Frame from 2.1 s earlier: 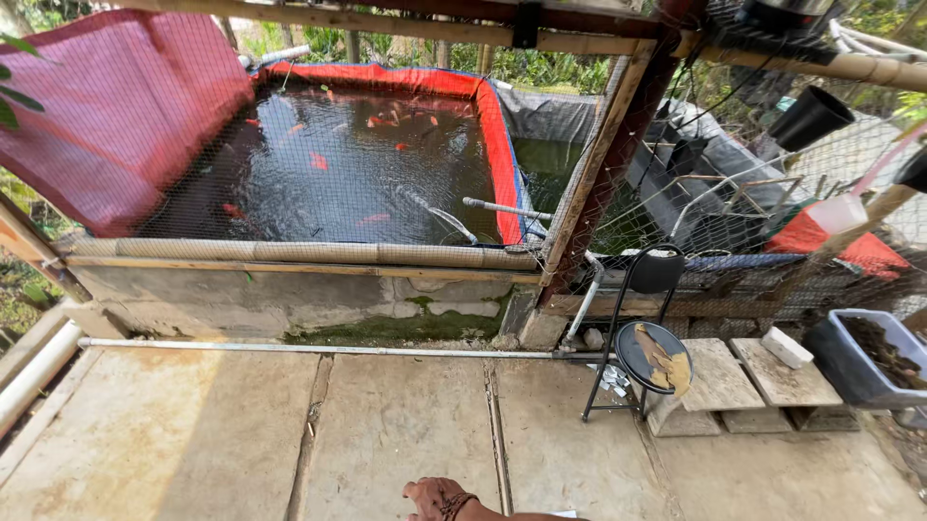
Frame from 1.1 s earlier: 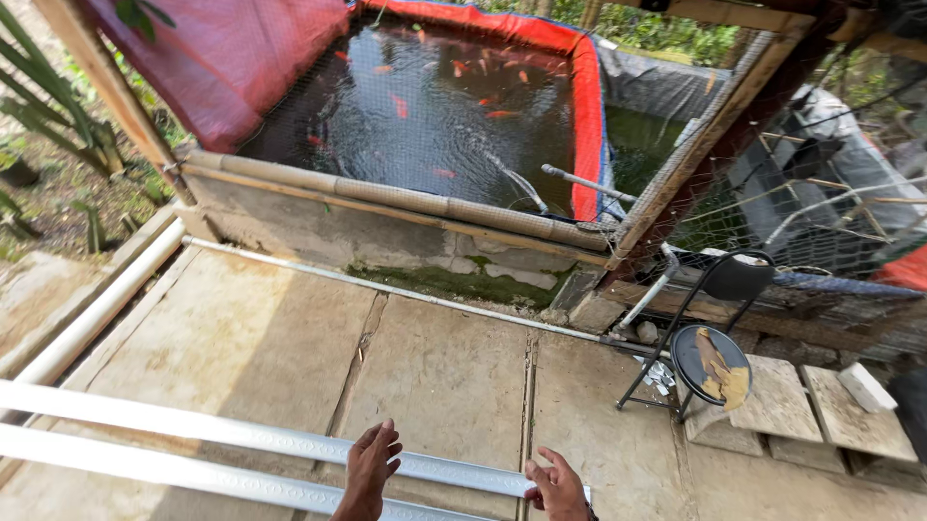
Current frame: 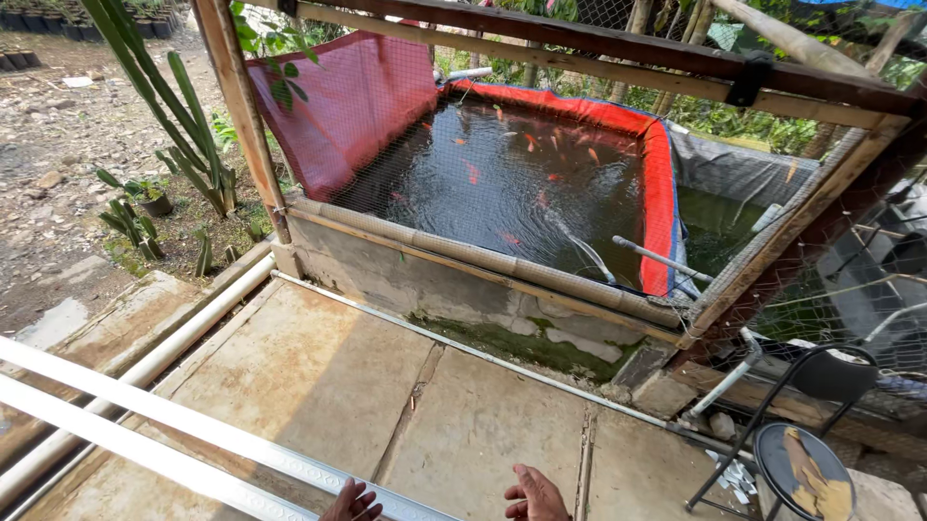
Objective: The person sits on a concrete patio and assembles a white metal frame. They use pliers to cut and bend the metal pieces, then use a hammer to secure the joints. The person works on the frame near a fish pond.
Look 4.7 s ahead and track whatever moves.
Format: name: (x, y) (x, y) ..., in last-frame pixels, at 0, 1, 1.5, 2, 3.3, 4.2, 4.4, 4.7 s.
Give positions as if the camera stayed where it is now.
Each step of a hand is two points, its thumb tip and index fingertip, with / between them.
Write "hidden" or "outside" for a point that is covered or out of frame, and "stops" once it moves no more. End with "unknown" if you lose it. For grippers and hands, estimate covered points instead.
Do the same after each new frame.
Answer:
left hand: (349, 458)/(369, 471) outside outside outside (47, 381)/(71, 394) (30, 394)/(61, 413) (41, 381)/(74, 402) (66, 375)/(98, 397)
right hand: (518, 459)/(514, 467) (421, 453)/(417, 462) (357, 447)/(356, 460) (299, 421)/(297, 447) (199, 382)/(198, 408) (129, 455)/(155, 460) (143, 454)/(178, 454) (184, 445)/(220, 443)

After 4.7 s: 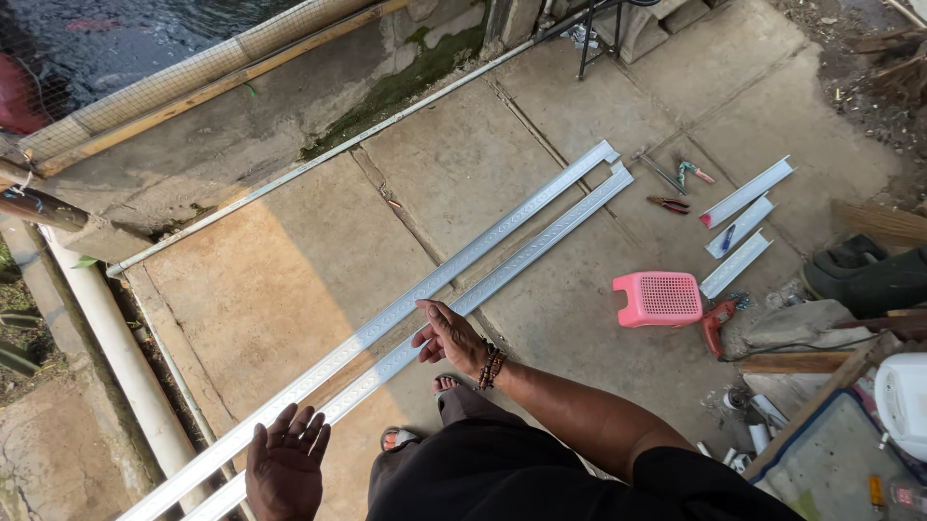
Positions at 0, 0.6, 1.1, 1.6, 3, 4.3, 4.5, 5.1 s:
left hand: (256, 427)/(294, 407) (550, 342)/(539, 338) (577, 363)/(541, 363) (584, 357)/(560, 349) (563, 348)/(545, 351) (566, 325)/(544, 335) (564, 326)/(558, 328) (564, 323)/(545, 330)
right hand: (433, 308)/(418, 303) (321, 372)/(328, 342) (319, 400)/(325, 365) (317, 403)/(318, 366) (331, 402)/(330, 365) stops

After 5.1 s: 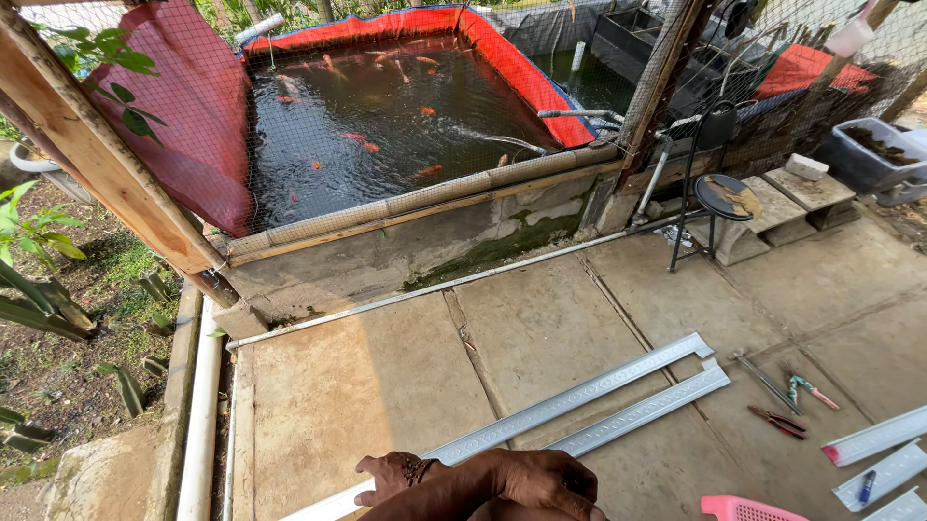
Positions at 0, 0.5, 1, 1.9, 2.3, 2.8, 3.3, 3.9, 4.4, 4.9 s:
left hand: (598, 511)/(581, 516) (535, 426)/(540, 417) (374, 385)/(387, 385) (365, 402)/(373, 393) (304, 436)/(315, 423) (301, 470)/(318, 461) (407, 431)/(417, 427) (498, 394)/(500, 394) (469, 385)/(473, 387) (461, 386)/(465, 389)
right hand: (346, 516)/(357, 478) (367, 446)/(377, 416) (435, 375)/(429, 374) (390, 383)/(385, 366) (383, 413)/(378, 392) (444, 464)/(440, 444) (550, 469)/(537, 445) (633, 429)/(602, 411) (595, 409)/(569, 394) (583, 408)/(559, 392)

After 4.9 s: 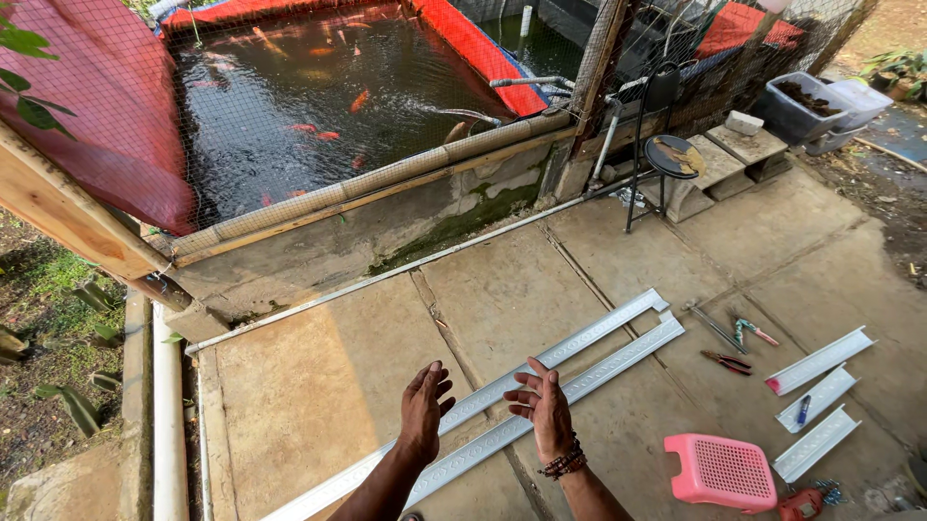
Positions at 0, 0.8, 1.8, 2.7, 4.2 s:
left hand: (436, 364)/(440, 366) (422, 356)/(429, 360) (359, 354)/(371, 360) (338, 355)/(349, 360) (404, 365)/(410, 366)
right hand: (555, 371)/(530, 359) (536, 353)/(515, 347) (466, 343)/(453, 340) (437, 337)/(425, 335) (511, 357)/(488, 352)

